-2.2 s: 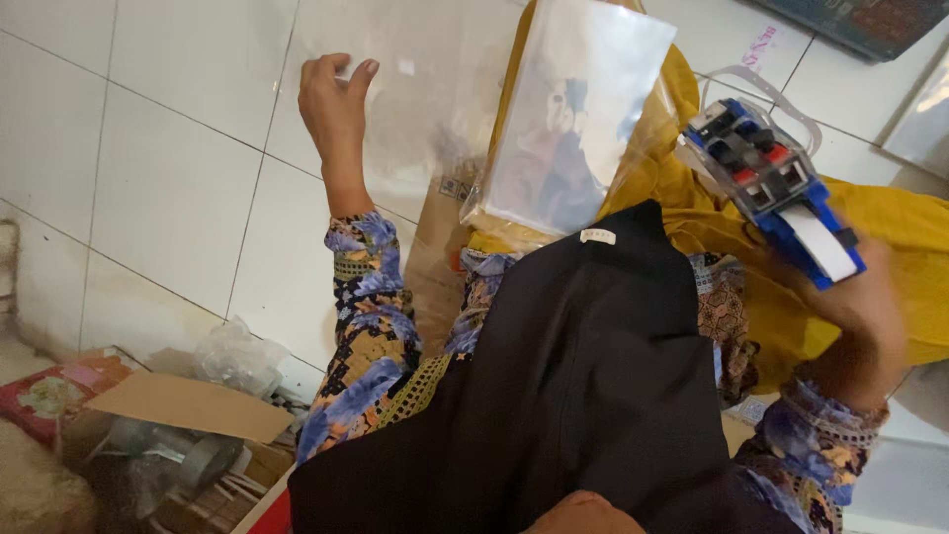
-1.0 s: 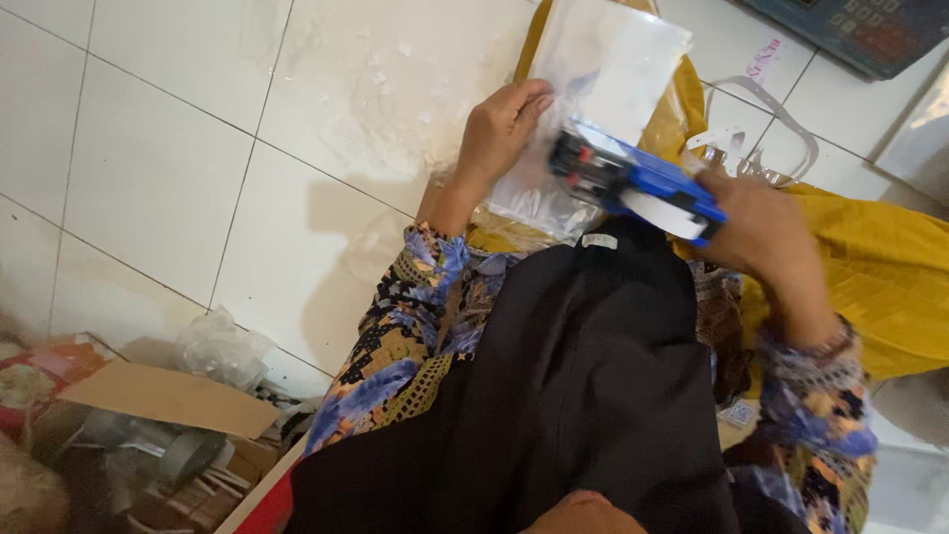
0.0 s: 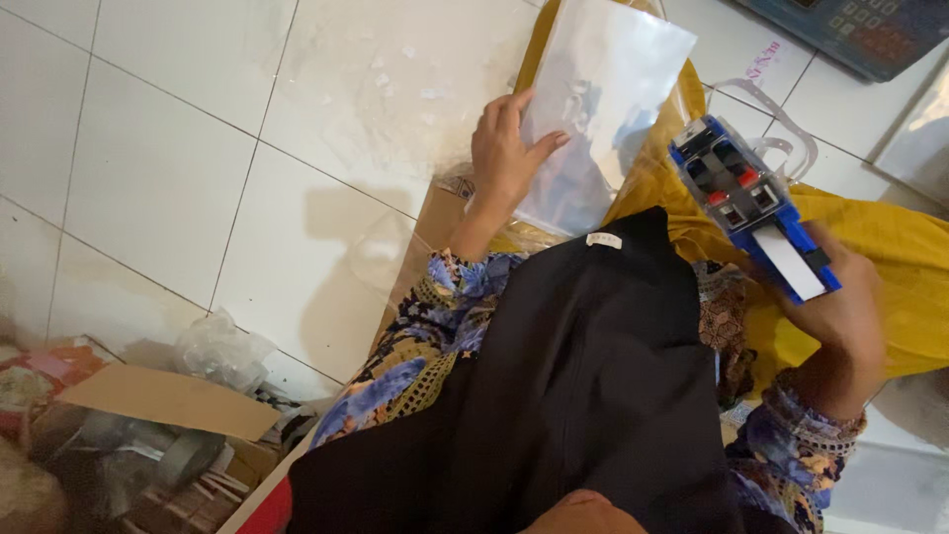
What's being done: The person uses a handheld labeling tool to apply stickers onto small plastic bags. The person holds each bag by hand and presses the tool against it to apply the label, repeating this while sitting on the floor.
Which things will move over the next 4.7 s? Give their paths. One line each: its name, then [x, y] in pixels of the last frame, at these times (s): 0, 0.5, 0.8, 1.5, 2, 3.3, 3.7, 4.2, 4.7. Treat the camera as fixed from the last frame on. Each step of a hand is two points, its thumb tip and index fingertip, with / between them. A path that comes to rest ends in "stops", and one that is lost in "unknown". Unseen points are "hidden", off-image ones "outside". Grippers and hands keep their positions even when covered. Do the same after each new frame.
blue handheld label gun: [744, 205] [774, 223] [771, 253] [674, 193] [860, 206] [712, 205] [777, 206] [792, 245] [619, 186]
clear plastic bag: [596, 116] [584, 117] [577, 119] [578, 125] [442, 76] hidden hidden hidden hidden
clear plastic bag: hidden hidden hidden hidden [576, 127] [587, 125] [439, 95] hidden hidden
left hand: [563, 139]/[528, 90] [538, 127]/[514, 104] [522, 124]/[497, 109] [514, 123]/[512, 121] [400, 124]/[437, 103] [520, 132]/[509, 129] [423, 102]/[407, 97] [531, 130]/[512, 105] [529, 130]/[510, 104]
right hand: [750, 267]/[786, 243] [754, 275]/[769, 244] [735, 278]/[747, 238] [743, 246]/[753, 209] [798, 277]/[817, 253] [760, 257]/[782, 222] [779, 284]/[794, 254] [752, 269]/[767, 226] [679, 232]/[681, 188]

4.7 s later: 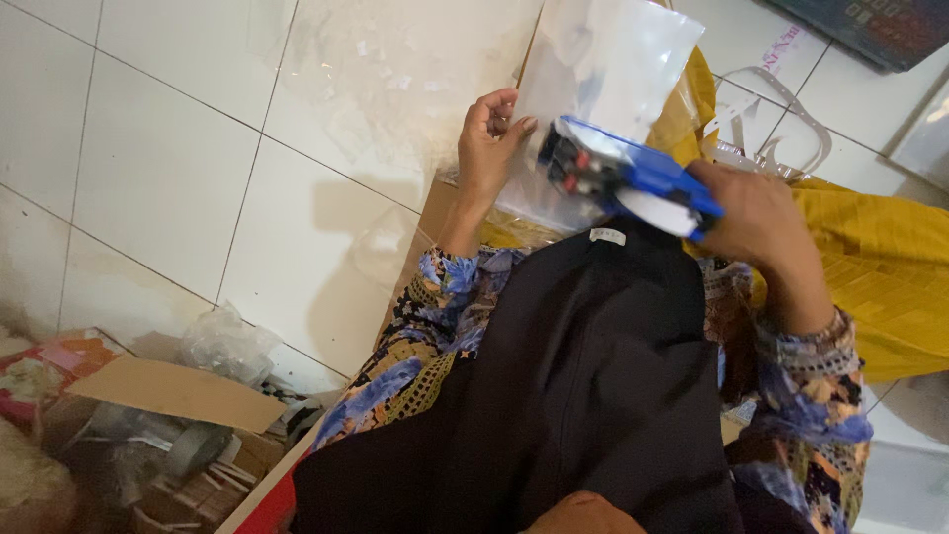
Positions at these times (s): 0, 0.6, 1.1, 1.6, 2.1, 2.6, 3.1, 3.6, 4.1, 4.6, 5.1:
blue handheld label gun: [626, 178] [741, 219] [740, 211] [759, 209] [671, 202] [650, 199] [647, 196] [635, 196] [730, 196] [798, 177] [821, 188]
clear plastic bag: [596, 116] [595, 117] [588, 113] [591, 113] [583, 110] [592, 111] [591, 107] [569, 120] [516, 89] [430, 80] [431, 85]
left hand: [534, 120]/[515, 92] [527, 115]/[511, 99] [517, 109]/[501, 109] [517, 109]/[512, 99] [500, 111]/[512, 109] [522, 122]/[535, 118] [526, 117]/[533, 115] [518, 115]/[531, 108] [462, 63]/[461, 66] [389, 64]/[396, 85] [332, 56]/[315, 59]
right hand: [687, 226]/[690, 181] [775, 276]/[800, 246] [771, 269]/[793, 238] [777, 274]/[802, 243] [697, 254]/[717, 217] [672, 247]/[695, 216] [668, 245]/[692, 210] [673, 248]/[689, 213] [731, 267]/[758, 214] [755, 261]/[782, 217] [766, 258]/[808, 217]

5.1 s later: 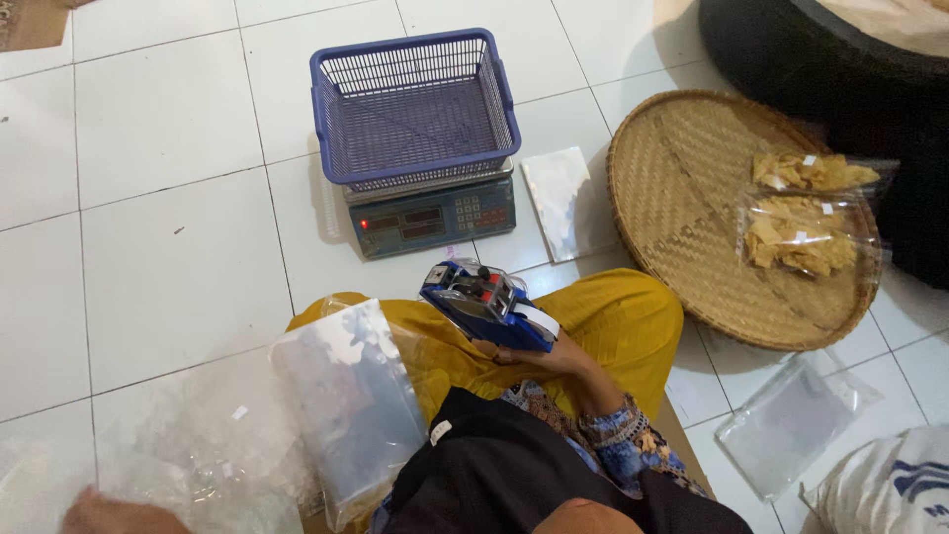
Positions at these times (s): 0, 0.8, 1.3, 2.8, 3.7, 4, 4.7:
blue handheld label gun: [486, 304] [504, 293] [500, 295] [496, 284] [479, 307] [454, 334] [478, 315]
clear plastic bag: [350, 398] [348, 373] [339, 379] [348, 355] [307, 370] [302, 371] [299, 375]
left hand: [132, 479]/[115, 494] [311, 382]/[288, 364] [298, 418]/[293, 416] [319, 352]/[333, 344] stops
right hand: [502, 355]/[500, 319] [508, 343]/[503, 331] [505, 345]/[501, 332] [504, 331]/[498, 316] [484, 349]/[467, 329] [479, 358]/[464, 338] [521, 325]/[513, 299]

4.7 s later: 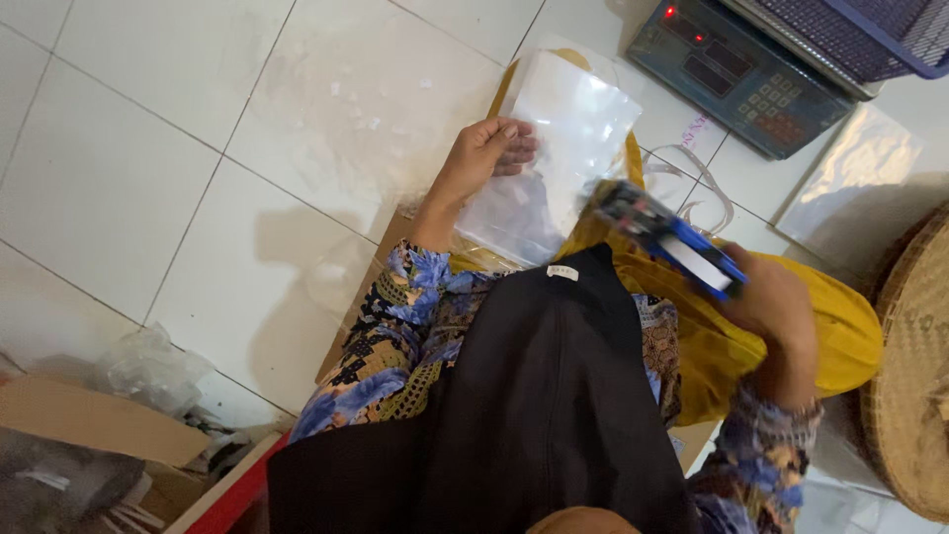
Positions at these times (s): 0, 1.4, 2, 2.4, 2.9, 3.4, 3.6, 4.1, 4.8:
blue handheld label gun: [664, 237] [621, 235] [765, 258] [676, 256] [601, 228] [747, 248] [805, 256] [774, 290] [600, 223]
clear plastic bag: hidden [550, 159] [414, 115] hidden hidden hidden hidden hidden hidden
clear plastic bag: hidden hidden [543, 154] [549, 154] [555, 160] [549, 153] [456, 119] hidden hidden
left hand: [511, 129]/[528, 132] [506, 157]/[490, 153] [369, 100]/[329, 78] [498, 170]/[480, 148] [498, 168]/[484, 158] [488, 163]/[491, 153] [404, 119]/[401, 102] [500, 170]/[486, 147] [498, 171]/[488, 153]
right hand: [698, 286]/[713, 256] [668, 276]/[676, 247] [690, 292]/[706, 269] [658, 287]/[670, 255] [638, 267]/[650, 242] [700, 301]/[711, 281] [692, 292]/[710, 268] [667, 287]/[684, 254] [635, 265]/[649, 238]

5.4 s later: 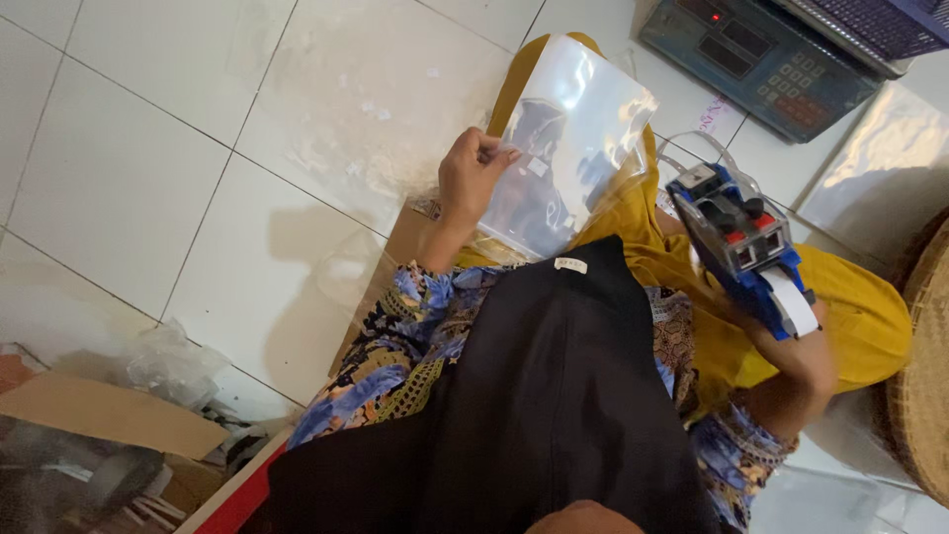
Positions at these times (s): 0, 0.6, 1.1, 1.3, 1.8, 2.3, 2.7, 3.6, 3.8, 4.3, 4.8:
blue handheld label gun: [738, 245] [711, 240] [777, 261] [817, 279] [622, 212] [689, 245] [742, 239] [826, 253] [777, 253] [605, 205] [708, 248]
clear plastic bag: [566, 145] [565, 144] [448, 98] [426, 102] hidden hidden hidden hidden hidden hidden hidden
left hand: [516, 152]/[496, 146] [514, 151]/[498, 149] [400, 102]/[387, 91] [427, 111]/[410, 95] [516, 158]/[499, 132] [516, 159]/[501, 143] [515, 153]/[500, 147] [472, 140]/[458, 120] [514, 161]/[502, 143] [508, 159]/[502, 140] [525, 159]/[502, 142]
right hand: [736, 309]/[747, 288] [706, 299]/[716, 286] [704, 295]/[714, 269] [700, 293]/[711, 261] [638, 260]/[649, 224] [713, 299]/[727, 265] [729, 299]/[740, 283] [711, 269]/[727, 253] [692, 269]/[706, 250] [633, 254]/[651, 226] [723, 308]/[742, 274]

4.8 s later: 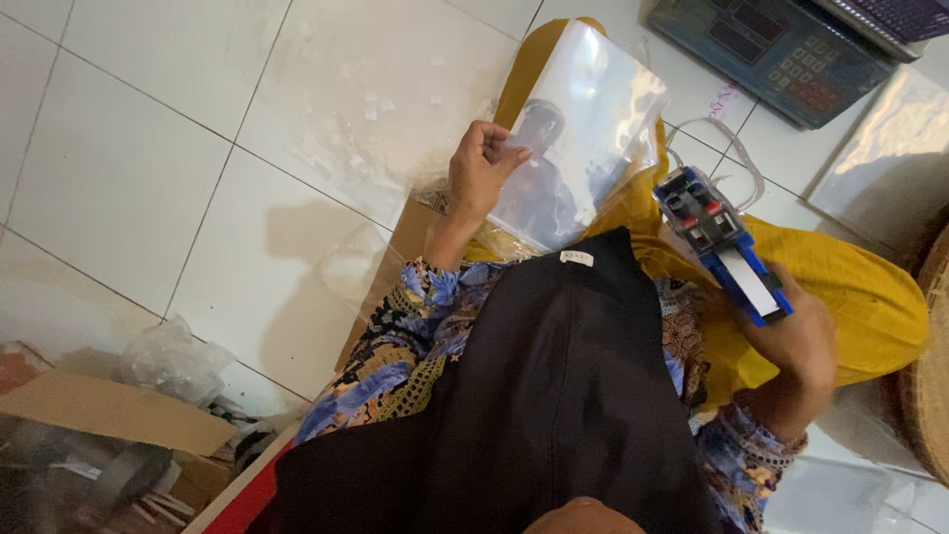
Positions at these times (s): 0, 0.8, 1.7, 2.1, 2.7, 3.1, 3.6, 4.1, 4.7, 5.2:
blue handheld label gun: [718, 240] [704, 233] [629, 209] [649, 217] [706, 220] [706, 218] [703, 219] [795, 238] [686, 236] [649, 208]
clear plastic bag: hidden hidden [580, 129] [576, 129] [578, 128] [577, 127] [577, 129] [445, 104] hidden hidden
left hand: [529, 151]/[504, 134] [516, 143]/[509, 133] [524, 148]/[512, 126] [523, 150]/[509, 126] [519, 148]/[511, 128] [516, 146]/[505, 127] [517, 146]/[509, 140] [396, 95]/[389, 82] [523, 153]/[507, 130] [523, 153]/[507, 133]
right hand: [733, 302]/[753, 266] [715, 293]/[735, 265] [658, 260]/[665, 214] [684, 268]/[697, 237] [718, 280]/[737, 251] [709, 278]/[735, 252] [714, 278]/[732, 248] [706, 275]/[714, 247] [684, 270]/[693, 236] [687, 265]/[703, 228]

